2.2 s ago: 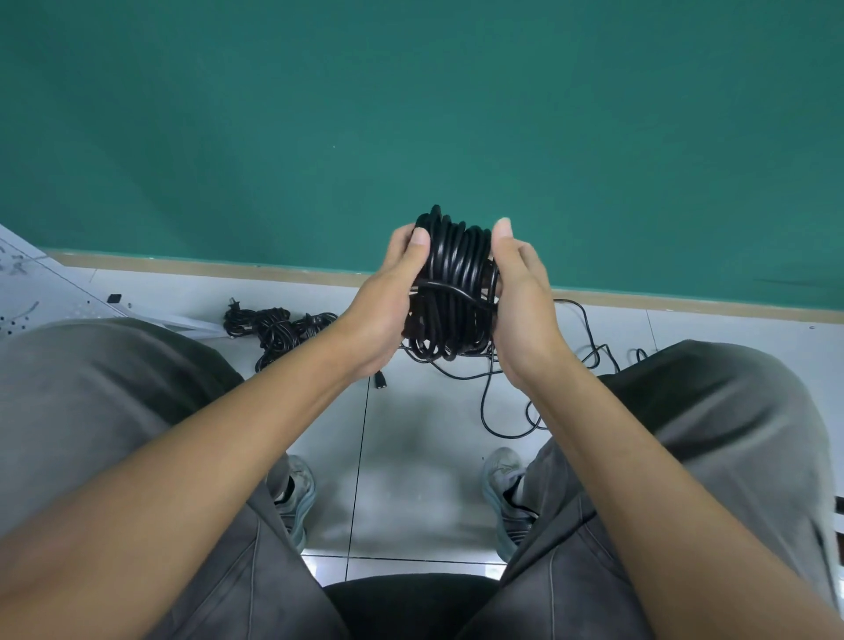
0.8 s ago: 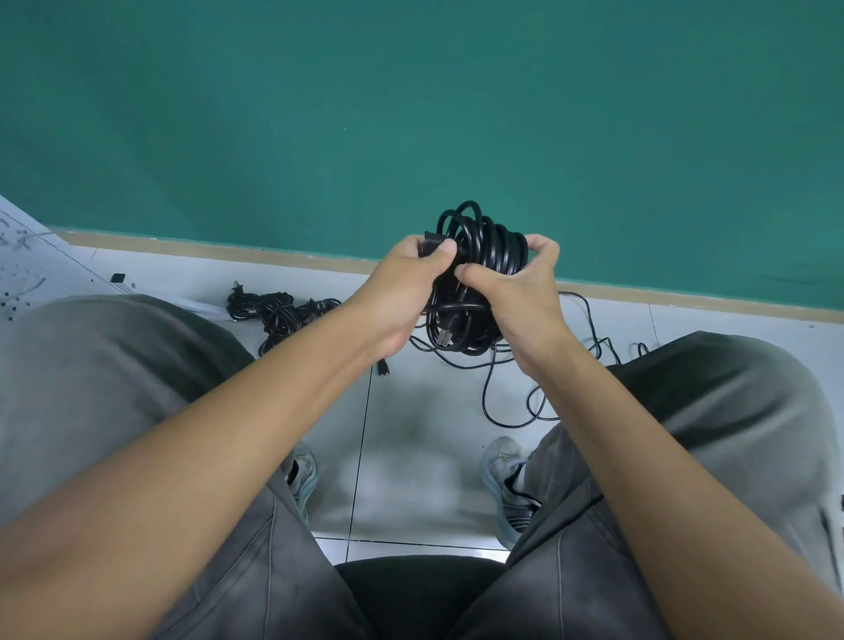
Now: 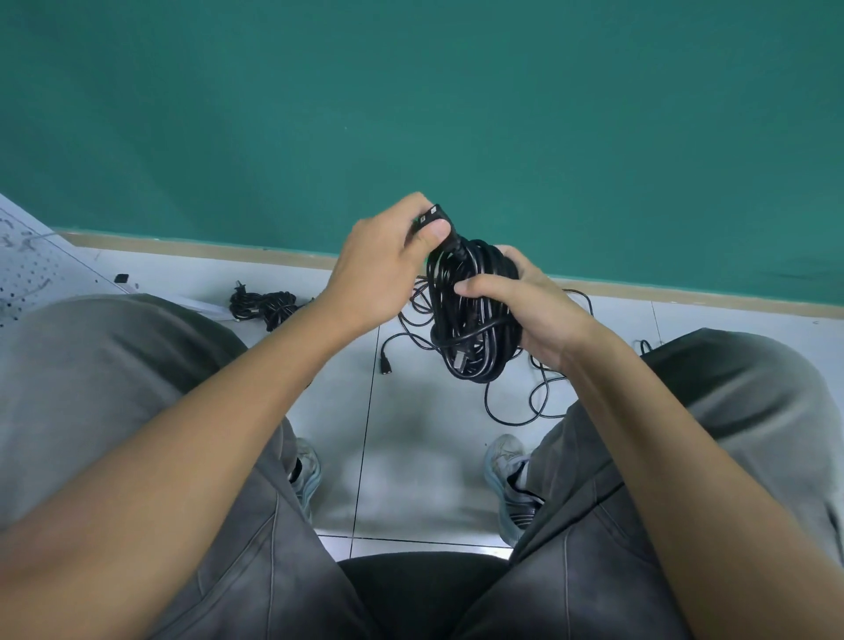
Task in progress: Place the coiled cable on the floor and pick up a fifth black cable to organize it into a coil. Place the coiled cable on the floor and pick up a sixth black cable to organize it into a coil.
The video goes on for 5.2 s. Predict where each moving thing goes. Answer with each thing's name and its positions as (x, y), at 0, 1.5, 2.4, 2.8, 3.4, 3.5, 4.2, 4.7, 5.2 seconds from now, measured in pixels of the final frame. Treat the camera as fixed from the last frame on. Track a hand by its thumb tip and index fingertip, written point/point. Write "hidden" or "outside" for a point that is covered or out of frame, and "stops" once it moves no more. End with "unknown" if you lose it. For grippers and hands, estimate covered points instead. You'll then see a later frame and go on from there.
thick black coiled power cable: (473, 306) (336, 322) (324, 339) (331, 336) (334, 337) (332, 336) (335, 339) (347, 336) (393, 247)
left hand: (443, 222)/(436, 238) (310, 294)/(319, 314) (307, 326)/(301, 331) (341, 356)/(329, 368) (368, 351)/(360, 361) (349, 348)/(330, 361) (336, 331)/(311, 333) (343, 332)/(332, 330) (392, 236)/(389, 235)
right hand: (457, 287)/(465, 262) (418, 293)/(418, 278) (395, 316)/(392, 300) (403, 323)/(400, 307) (407, 331)/(405, 314) (405, 332)/(401, 315) (400, 331)/(396, 314) (397, 324)/(394, 309) (393, 243)/(395, 232)

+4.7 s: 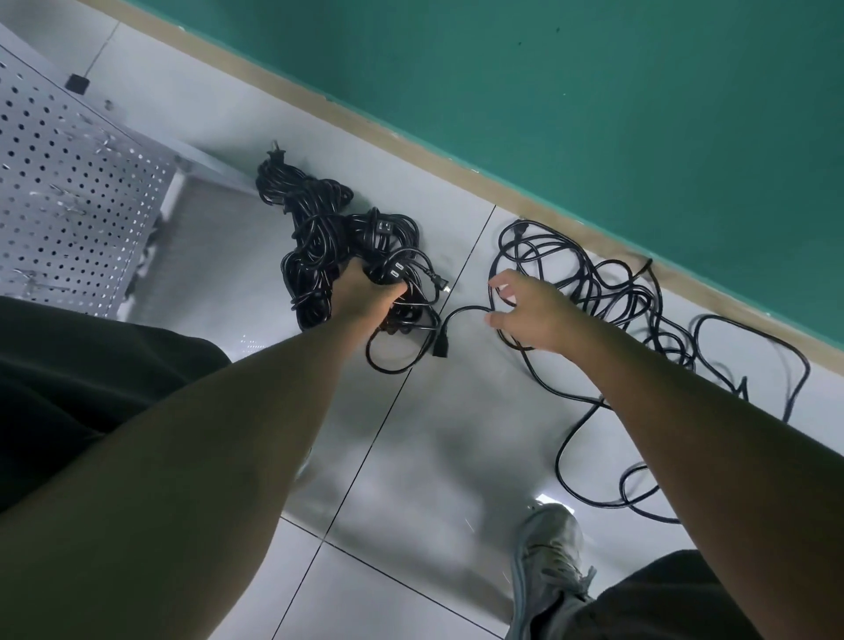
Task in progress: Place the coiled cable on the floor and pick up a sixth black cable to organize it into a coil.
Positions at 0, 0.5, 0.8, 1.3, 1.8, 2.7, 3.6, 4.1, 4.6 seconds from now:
thick black coiled power cable: (402, 293) (560, 224) outside hidden hidden hidden hidden hidden hidden
left hand: (399, 286)/(383, 275) (571, 191)/(557, 176) unknown
right hand: (485, 315)/(489, 282) (577, 233)/(582, 178) unknown

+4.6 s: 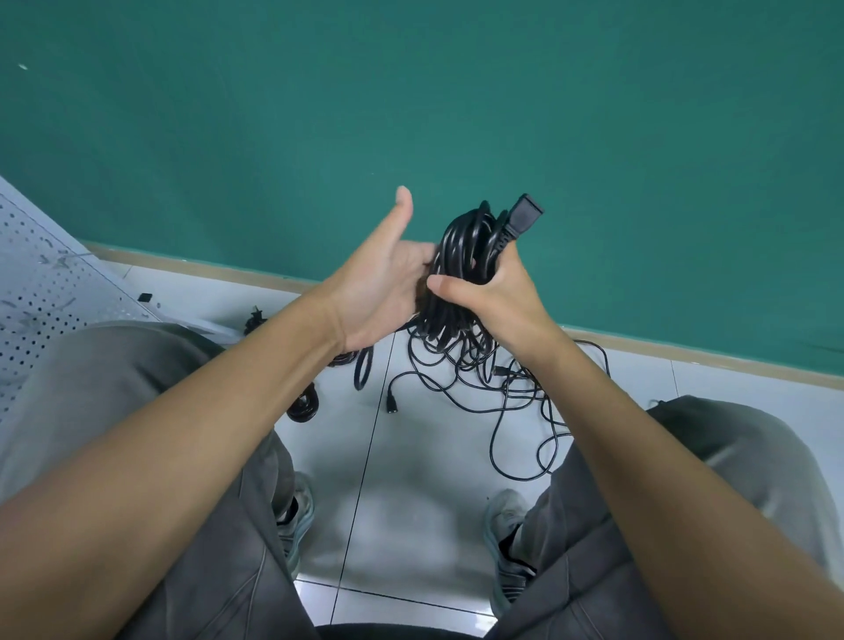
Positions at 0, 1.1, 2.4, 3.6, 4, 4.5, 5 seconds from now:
thick black coiled power cable: (464, 277) (496, 296) (549, 265) (500, 301) (500, 301) (491, 305) (469, 320)
left hand: (412, 195)/(493, 272) (454, 168)/(512, 275) (454, 257)/(462, 250) (535, 232)/(519, 220) (553, 249)/(507, 227) (523, 261)/(485, 227) (502, 312)/(495, 307)
right hand: (427, 284)/(459, 246) (468, 289)/(477, 286) (554, 255)/(569, 251) (506, 262)/(479, 255) (524, 240)/(478, 248) (505, 258)/(471, 250) (480, 257)/(457, 283)

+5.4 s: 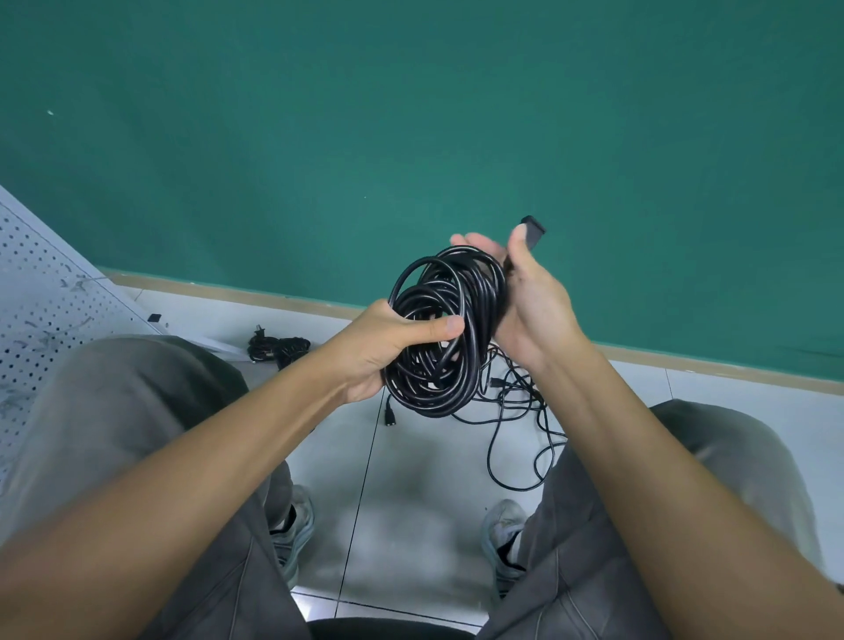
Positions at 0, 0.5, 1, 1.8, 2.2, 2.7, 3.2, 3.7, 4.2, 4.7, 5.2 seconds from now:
thick black coiled power cable: (443, 330) (426, 321) (407, 299) (391, 294) (375, 296) (386, 295) (401, 304) (383, 328) (395, 323) (407, 333) (414, 343)
left hand: (460, 332)/(463, 319) (439, 313)/(441, 313) (421, 277)/(426, 294) (412, 269)/(400, 282) (398, 270)/(383, 284) (405, 264)/(374, 295) (412, 273)/(394, 306) (405, 290)/(386, 318) (416, 307)/(402, 314) (427, 322)/(418, 319) (420, 295)/(421, 326)
right hand: (510, 230)/(457, 250) (530, 227)/(516, 247) (465, 272)/(440, 300) (418, 310)/(423, 312) (460, 285)/(448, 291) (476, 252)/(474, 224) (423, 309)/(423, 308) (516, 245)/(513, 234) (463, 391)/(474, 324) (419, 348)/(420, 310) (429, 325)/(418, 324)

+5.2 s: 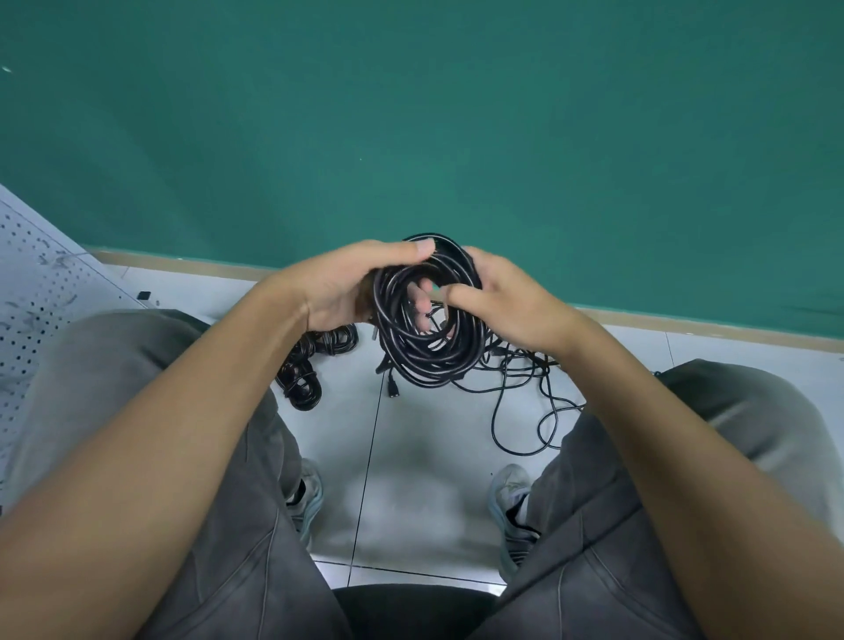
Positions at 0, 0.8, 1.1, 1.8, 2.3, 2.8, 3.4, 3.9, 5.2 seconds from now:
thick black coiled power cable: (429, 310) (412, 291) (404, 287) (434, 316) (453, 298) (454, 290) (431, 283) (428, 276) (432, 297)
left hand: (435, 258)/(436, 292) (417, 247)/(389, 268) (410, 239)/(407, 261) (445, 284)/(436, 296) (455, 265)/(465, 253) (456, 256)/(471, 268) (437, 242)/(421, 268) (433, 234)/(397, 248) (446, 245)/(425, 274)
right hand: (442, 291)/(431, 290) (485, 266)/(475, 265) (495, 254)/(480, 248) (422, 309)/(433, 261) (443, 285)/(442, 262) (443, 265)/(445, 243) (442, 267)/(434, 270) (463, 258)/(466, 297) (409, 319)/(420, 254)

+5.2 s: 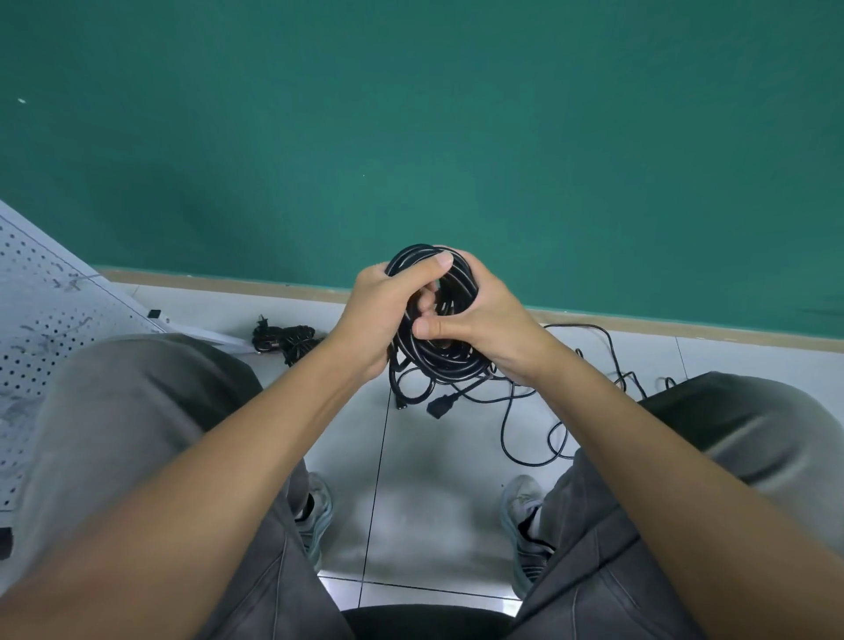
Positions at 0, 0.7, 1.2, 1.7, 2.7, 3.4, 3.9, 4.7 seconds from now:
thick black coiled power cable: (437, 314) (447, 323) (442, 309) (416, 299) (437, 301) (468, 336) (486, 349) (454, 358)
left hand: (449, 262)/(429, 292) (459, 267)/(483, 269) (452, 260)/(454, 262) (421, 254)/(409, 259) (461, 247)/(465, 263) (454, 359)/(469, 266) (462, 375)/(495, 308) (421, 381)/(432, 338)
right hand: (414, 337)/(424, 270) (439, 263)/(445, 236) (495, 238)/(436, 284) (382, 344)/(413, 275) (416, 339)/(415, 296) (465, 373)/(473, 332) (478, 389)/(489, 356) (513, 280)/(533, 301)

